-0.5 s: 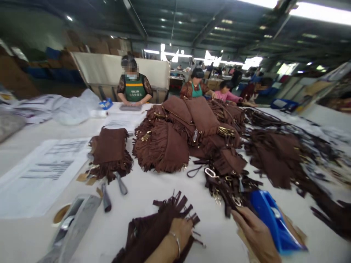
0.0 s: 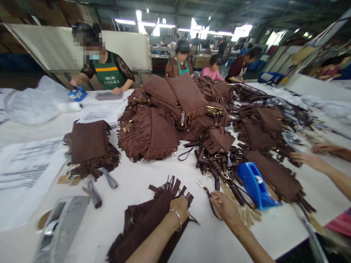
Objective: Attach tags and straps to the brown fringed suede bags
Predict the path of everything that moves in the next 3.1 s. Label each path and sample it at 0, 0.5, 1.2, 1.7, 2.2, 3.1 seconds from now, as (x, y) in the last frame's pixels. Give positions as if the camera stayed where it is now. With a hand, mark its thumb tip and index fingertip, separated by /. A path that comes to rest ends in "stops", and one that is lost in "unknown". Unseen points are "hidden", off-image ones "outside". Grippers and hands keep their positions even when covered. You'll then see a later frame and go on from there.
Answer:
brown fringed suede bag: (151, 223) (148, 232) (143, 238) (142, 242) (142, 239) (144, 235)
brown wrist strap with clasp: (212, 202) (209, 189) outside outside outside (202, 261)
left hand: (188, 214)/(187, 209) (189, 225)/(191, 224) (182, 221)/(182, 224) (183, 223)/(185, 229) (181, 220)/(182, 226) (181, 218)/(185, 221)
right hand: (213, 198)/(211, 195) (204, 184)/(204, 186) (194, 218)/(193, 234) (188, 217)/(188, 232) (188, 216)/(188, 231) (188, 213)/(188, 226)

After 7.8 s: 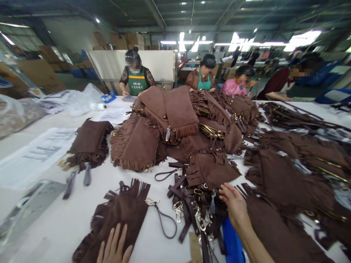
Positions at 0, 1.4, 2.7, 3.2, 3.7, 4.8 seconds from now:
brown fringed suede bag: (121, 223) (132, 208) stops
brown fringed suede bag: (213, 169) outside (93, 248) (87, 244) (93, 241) (90, 244)
left hand: (127, 246)/(127, 228) outside/(94, 255) outside outside outside outside
right hand: (221, 186)/(223, 185) outside outside outside outside outside

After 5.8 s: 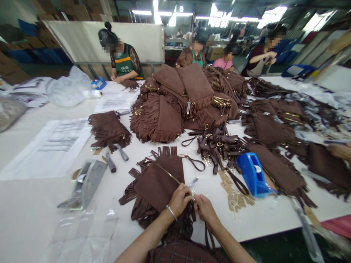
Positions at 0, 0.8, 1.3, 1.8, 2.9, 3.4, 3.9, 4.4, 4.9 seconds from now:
brown fringed suede bag: (156, 188) (156, 186) (157, 187) (163, 193) (160, 183) (160, 184) (165, 187) stops
brown wrist strap with clasp: (207, 230) (206, 228) (212, 216) (210, 217) (215, 209) (215, 209) (221, 210) (216, 207) (216, 207)
kraft paper tag with string: hidden hidden hidden hidden (237, 207) (239, 205) (235, 214) (211, 227) (208, 220)
left hand: (190, 197)/(192, 198) (191, 197)/(192, 197) (188, 198)/(192, 185) (143, 181)/(132, 176) (186, 204)/(193, 202) (187, 203)/(195, 199) (236, 226)/(234, 203) (219, 217)/(218, 218) (215, 214)/(210, 215)
right hand: (194, 194)/(196, 204) (194, 197)/(193, 208) (214, 220)/(218, 228) (216, 224)/(221, 235) (239, 209)/(242, 214) (236, 202)/(243, 210) (242, 204)/(241, 206) (237, 198)/(238, 197) (224, 202)/(225, 207)

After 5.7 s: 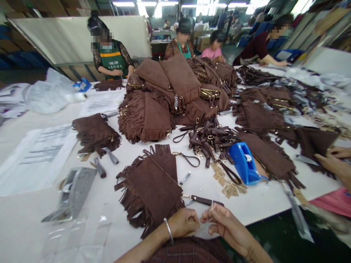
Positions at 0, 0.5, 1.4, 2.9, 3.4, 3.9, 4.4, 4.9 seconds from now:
brown fringed suede bag: (155, 186) (152, 182) (152, 181) (153, 178) (153, 178) (153, 178) (154, 178) (153, 181)
kraft paper tag with string: (196, 225) (205, 225) (188, 213) (190, 209) stops
left hand: (198, 225)/(198, 226) (183, 193)/(188, 194) (183, 187)/(182, 189) (186, 184)/(192, 184) (185, 186)/(190, 183) (184, 184)/(187, 186) (185, 184)/(186, 184) (174, 184)/(176, 187)
right hand: (213, 210)/(209, 213) (198, 215)/(201, 219) (187, 199)/(191, 197) (189, 183)/(193, 184) (188, 181)/(195, 181) (188, 183)/(195, 180) (188, 184)/(193, 181) (194, 189)/(196, 189)

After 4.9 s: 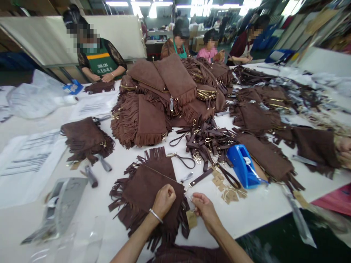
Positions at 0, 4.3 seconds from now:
left hand: (171, 192)/(173, 195) (167, 253)/outside

